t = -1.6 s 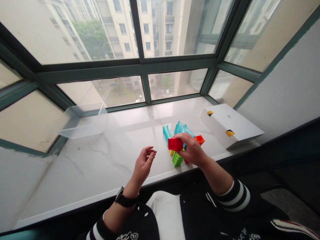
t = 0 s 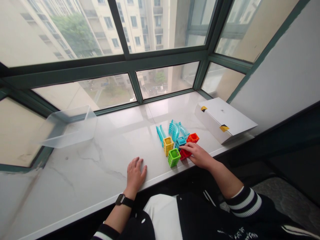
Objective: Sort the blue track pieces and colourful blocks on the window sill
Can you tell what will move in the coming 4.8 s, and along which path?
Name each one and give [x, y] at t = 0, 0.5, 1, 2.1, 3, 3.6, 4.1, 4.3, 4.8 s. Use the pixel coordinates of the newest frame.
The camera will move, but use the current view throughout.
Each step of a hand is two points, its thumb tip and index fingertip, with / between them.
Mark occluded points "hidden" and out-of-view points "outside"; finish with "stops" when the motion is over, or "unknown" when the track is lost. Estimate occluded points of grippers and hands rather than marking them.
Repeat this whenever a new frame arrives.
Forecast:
right hand: [191, 155]/[179, 148] [190, 158]/[180, 148] [191, 157]/[180, 148] [187, 161]/[184, 150] [188, 159]/[184, 150] [189, 159]/[184, 150] [189, 159]/[184, 150] [189, 159]/[184, 150] [206, 148]/[200, 141]

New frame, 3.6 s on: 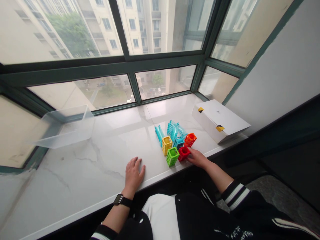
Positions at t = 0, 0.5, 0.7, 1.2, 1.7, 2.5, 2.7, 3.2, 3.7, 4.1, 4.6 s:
green cube block: [173, 154] [173, 154] [173, 154] [173, 154] [173, 154] [173, 154] [173, 154] [173, 154] [173, 154] [173, 154] [152, 165]
green cube block: [172, 157] [172, 157] [172, 157] [172, 157] [172, 157] [172, 157] [172, 157] [172, 157] [172, 157] [171, 158] [146, 169]
green cube block: [171, 161] [171, 161] [171, 161] [171, 161] [171, 161] [171, 161] [171, 161] [171, 161] [171, 161] [170, 161] [142, 171]
green cube block: [170, 163] [170, 163] [170, 163] [170, 163] [170, 163] [170, 163] [170, 163] [170, 163] [170, 163] [169, 164] [137, 175]
right hand: [187, 158]/[182, 149] [186, 158]/[182, 150] [186, 159]/[181, 150] [203, 147]/[197, 140] [150, 170]/[141, 161] [149, 173]/[144, 166] [149, 173]/[144, 166] [150, 174]/[143, 170] [174, 149]/[170, 145] [176, 157]/[170, 151] [151, 172]/[145, 162]

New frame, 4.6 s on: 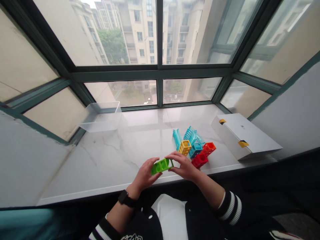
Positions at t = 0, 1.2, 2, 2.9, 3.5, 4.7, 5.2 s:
red cube block: [202, 159] [202, 159] [200, 160] [178, 167] [170, 163] [163, 147] [163, 149]
red cube block: [198, 161] [198, 161] [196, 163] [173, 172] [164, 167] [155, 166] [155, 167]
red cube block: [195, 163] [195, 163] [194, 166] [169, 175] [159, 170] hidden [148, 145]
green cube block: [163, 165] [156, 154] stops
green cube block: [158, 167] hidden [147, 164] [142, 160] stops
green cube block: [153, 170] [138, 173] stops
left hand: [160, 173]/[159, 160] [155, 157]/[152, 149] [147, 166]/[147, 160] [138, 162]/[140, 158] [142, 166]/[140, 155] [155, 171]/[149, 159] [148, 147]/[149, 141]
right hand: [169, 169]/[165, 158] [171, 166]/[170, 154] [198, 161]/[196, 153] [177, 174]/[173, 161] [169, 169]/[167, 157] [161, 150]/[164, 146] [162, 151]/[165, 145]

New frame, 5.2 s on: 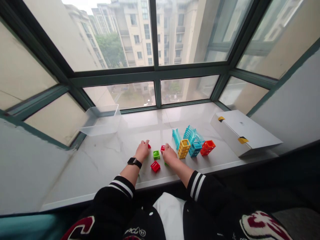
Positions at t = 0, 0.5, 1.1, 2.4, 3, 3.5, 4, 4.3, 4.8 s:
yellow cube block: [186, 144] [183, 143] [178, 148] [146, 160] [152, 161] [165, 156] [180, 159] [177, 159] [174, 160]
yellow cube block: [183, 149] [182, 148] [172, 151] [164, 155] stops
yellow cube block: [182, 153] [181, 152] [164, 155] hidden hidden [150, 161] stops
yellow cube block: [181, 156] [181, 156] [159, 158] [134, 165] [147, 169] [144, 168] [142, 160] [141, 156] [139, 151]
left hand: [149, 147]/[149, 142] [151, 151]/[149, 139] [165, 162]/[161, 148] [138, 162]/[134, 154] [152, 159]/[149, 155] [147, 156]/[145, 150] [146, 137]/[145, 139] [147, 140]/[147, 142] [136, 162]/[133, 155]
right hand: [162, 151]/[165, 145] [180, 147]/[180, 138] [173, 155]/[171, 145] [147, 165]/[145, 157] [151, 169]/[147, 157] [169, 153]/[163, 151] [184, 159]/[179, 156] [181, 161]/[176, 154] [169, 163]/[169, 153]

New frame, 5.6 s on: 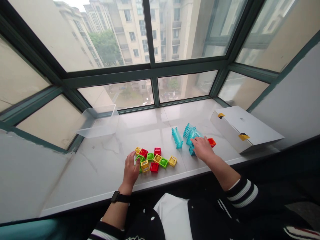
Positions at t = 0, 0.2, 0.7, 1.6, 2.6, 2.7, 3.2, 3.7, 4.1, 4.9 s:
blue cube block: [194, 145] [187, 147] [167, 165] [159, 166] stops
blue cube block: [193, 149] [183, 149] [162, 166] hidden [150, 162] [151, 161] [149, 161] stops
blue cube block: [191, 153] [179, 152] [147, 146] [148, 149] stops
orange cube block: [212, 142] [212, 142] [212, 142] [212, 142] [207, 143] [207, 145] [168, 152] [162, 154] stops
orange cube block: [208, 146] [208, 146] [208, 146] [208, 146] [204, 147] [204, 149] [162, 156] [146, 155] [146, 155] [143, 154]
orange cube block: [204, 150] [204, 150] [204, 150] [204, 150] [203, 150] [202, 153] [156, 160] [144, 158] [135, 156] [127, 161]
left hand: [138, 159]/[136, 151] [152, 160]/[149, 149] [149, 148]/[148, 140] [152, 160]/[150, 150] [153, 163]/[152, 154] [153, 163]/[152, 155] [160, 164]/[158, 152] [147, 157]/[144, 149] [140, 155]/[136, 149] [145, 157]/[142, 149]
right hand: [195, 148]/[190, 142] [184, 151]/[181, 144] [164, 170]/[161, 161] [164, 170]/[157, 167] [204, 142]/[206, 136] [206, 145]/[205, 140] [164, 155]/[164, 150] [162, 155]/[162, 146] [172, 161]/[170, 152] [174, 162]/[165, 157]

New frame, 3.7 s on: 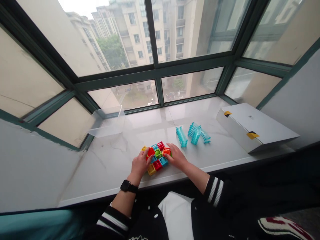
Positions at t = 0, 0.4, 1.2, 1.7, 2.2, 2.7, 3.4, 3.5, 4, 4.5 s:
red cube block: [161, 146] [161, 146] [161, 146] [161, 146] [161, 146] [155, 146] [150, 144] stops
red cube block: [158, 165] [158, 165] [158, 165] [158, 165] [158, 165] [158, 165] [158, 165] [158, 165] [145, 168] [143, 168]
green cube block: [169, 158] [169, 158] [167, 160] hidden hidden hidden [160, 162] [161, 162] hidden hidden
yellow cube block: [178, 158] [178, 158] [173, 159] [152, 151] [140, 155] stops
orange cube block: [166, 152] [165, 154] [165, 154] [163, 154] [161, 155] [154, 150] [146, 148] stops
orange cube block: [150, 153] [151, 153] [148, 152] [146, 152] [144, 157] [144, 156] [137, 157] stops
orange cube block: [148, 155] [140, 154] [133, 158] [133, 158] [133, 158] [133, 158] [131, 157] stops
left hand: [151, 155]/[149, 147] [145, 153]/[141, 148] [150, 155]/[147, 147] [145, 153]/[142, 148] [145, 161]/[144, 152] [149, 160]/[144, 153] [136, 157]/[134, 152] [136, 160]/[133, 152] [160, 165]/[168, 161] [168, 155]/[169, 148]
right hand: [166, 154]/[166, 144] [176, 160]/[174, 150] [178, 161]/[169, 155] [157, 150]/[153, 143] [162, 158]/[158, 150] [161, 150]/[159, 144] [160, 152]/[156, 147] [164, 148]/[161, 142] [177, 141]/[177, 133] [180, 140]/[180, 131]

